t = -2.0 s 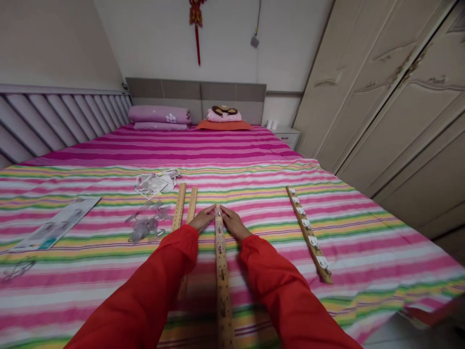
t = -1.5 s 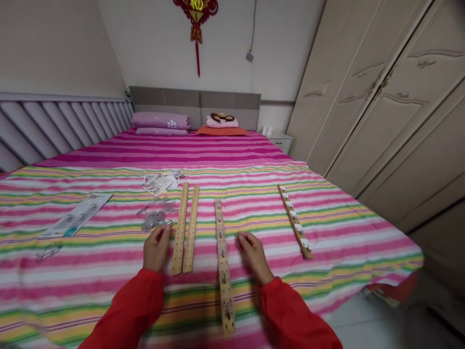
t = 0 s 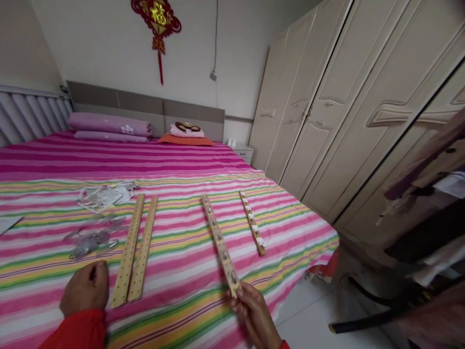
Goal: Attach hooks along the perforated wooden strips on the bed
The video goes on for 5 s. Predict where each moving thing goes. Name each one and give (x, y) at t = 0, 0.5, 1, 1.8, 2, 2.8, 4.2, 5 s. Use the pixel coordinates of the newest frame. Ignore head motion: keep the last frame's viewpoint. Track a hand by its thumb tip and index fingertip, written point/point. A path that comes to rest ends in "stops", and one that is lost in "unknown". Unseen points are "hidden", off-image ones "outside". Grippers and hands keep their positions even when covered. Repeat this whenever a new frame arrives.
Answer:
wooden strip with clear hooks: (219, 242) (244, 225) stops
perforated wooden strip: (145, 242) (145, 242) (145, 242) (145, 242) (145, 242) (145, 242) (173, 246) (172, 245)
left hand: (106, 264)/(103, 271) (105, 264)/(102, 272) (106, 264)/(102, 273) (106, 262)/(104, 271) (103, 263)/(101, 272) (100, 267)/(104, 270) (97, 265)/(100, 266) (107, 242)/(107, 240)
right hand: (237, 288)/(232, 286) (256, 259)/(253, 259) (264, 249)/(261, 256) (254, 258)/(256, 260) (256, 257)/(259, 259) (160, 279)/(164, 279) (166, 257)/(170, 245) (172, 253)/(174, 247)

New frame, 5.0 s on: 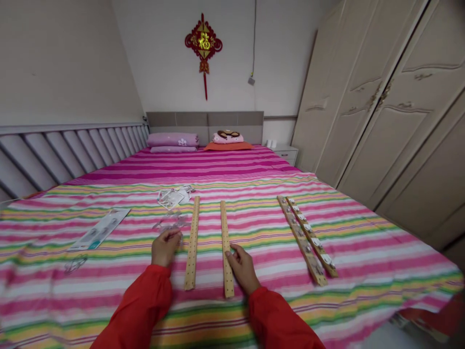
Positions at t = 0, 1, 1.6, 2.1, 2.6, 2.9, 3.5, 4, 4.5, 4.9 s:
clear adhesive hook: (174, 230) (228, 281) (225, 287) (229, 285) (230, 283) (231, 287) (226, 289) (233, 275) (231, 279) (230, 280)
left hand: (181, 233)/(180, 231) (227, 278)/(222, 276) (223, 276)/(217, 274) (230, 290)/(223, 286) (226, 290)/(219, 280) (231, 294)/(226, 293) (229, 289)/(222, 278) (234, 265)/(231, 259) (231, 267)/(228, 264) (229, 267)/(226, 265)
right hand: (228, 251)/(229, 246) (234, 273)/(229, 277) (222, 303)/(225, 273) (228, 289)/(227, 283) (232, 289)/(234, 286) (231, 294)/(233, 294) (230, 296)/(226, 285) (237, 271)/(240, 272) (234, 275)/(237, 277) (234, 275)/(236, 278)

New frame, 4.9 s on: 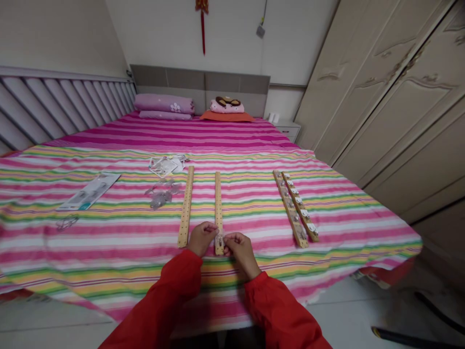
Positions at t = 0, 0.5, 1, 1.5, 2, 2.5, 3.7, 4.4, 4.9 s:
clear adhesive hook: hidden hidden hidden hidden hidden (155, 204) (224, 247) (222, 221) (220, 222)
left hand: (220, 230)/(217, 229) (217, 231)/(214, 228) (226, 228)/(217, 236) (228, 226)/(216, 235) (181, 206)/(178, 211) (157, 205)/(155, 208) (226, 257)/(222, 258) (222, 221)/(217, 222) (219, 222)/(216, 223)
right hand: (224, 237)/(226, 240) (224, 237)/(227, 245) (223, 241)/(226, 249) (222, 245)/(225, 252) (228, 244)/(225, 253) (234, 239)/(234, 247) (230, 241)/(230, 243) (224, 213)/(225, 215) (223, 214)/(222, 217)

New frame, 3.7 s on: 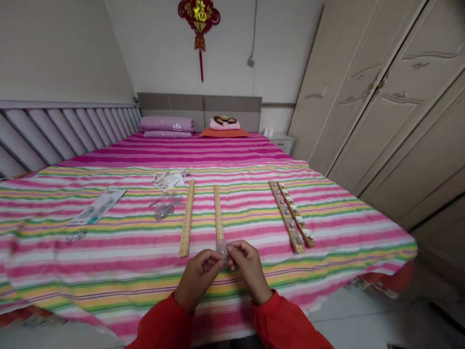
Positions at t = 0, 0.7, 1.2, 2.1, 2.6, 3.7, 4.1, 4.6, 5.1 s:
clear adhesive hook: (223, 252) (221, 229) stops
left hand: (225, 261)/(222, 263) (222, 229)/(217, 231) (219, 231)/(216, 232) (219, 232)/(213, 232) (220, 234)/(221, 227) (221, 237)/(221, 226) (221, 237)/(220, 226) (193, 223)/(196, 216) (168, 211)/(171, 210)
right hand: (228, 246)/(229, 249) (223, 222)/(224, 224) (222, 223)/(222, 226) (221, 225)/(223, 225) (221, 225)/(224, 222) (221, 235)/(221, 222) (222, 237)/(219, 224) (226, 231)/(223, 222) (226, 229)/(224, 224)

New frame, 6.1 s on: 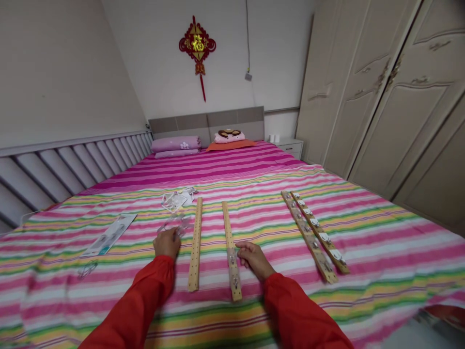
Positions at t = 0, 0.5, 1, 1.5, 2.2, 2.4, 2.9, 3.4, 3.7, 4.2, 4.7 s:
clear adhesive hook: hidden (176, 239) (173, 247) (186, 252) (217, 262) (220, 262) (228, 254) (227, 248) (227, 246) (229, 239) (229, 239)
left hand: (176, 237)/(177, 229) (173, 237)/(170, 234) (167, 251)/(166, 242) (177, 247)/(183, 237) (211, 253)/(217, 248) (215, 254)/(221, 252) (227, 255)/(227, 252) (221, 247)/(228, 244) (224, 242)/(232, 241) (227, 232)/(226, 230) (230, 239)/(227, 237)
right hand: (239, 253)/(237, 247) (239, 253)/(236, 247) (239, 254)/(236, 248) (240, 250)/(238, 245) (225, 262)/(221, 257) (227, 256)/(226, 255) (231, 245)/(230, 246) (232, 241)/(230, 239) (232, 243)/(229, 245) (233, 235)/(236, 241) unknown

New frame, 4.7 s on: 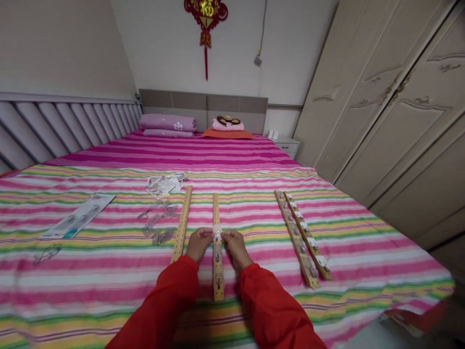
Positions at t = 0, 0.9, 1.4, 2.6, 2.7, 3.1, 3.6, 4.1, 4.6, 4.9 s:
clear adhesive hook: hidden hidden hidden hidden hidden hidden (162, 229) (159, 230) (174, 230) (206, 237)
left hand: (218, 235)/(215, 232) (215, 236)/(213, 228) (214, 236)/(216, 228) (204, 237)/(205, 229) (201, 236)/(201, 230) (169, 235)/(164, 239) (160, 227)/(158, 230) (155, 226)/(152, 226) (174, 224)/(174, 223) (208, 229)/(206, 233)

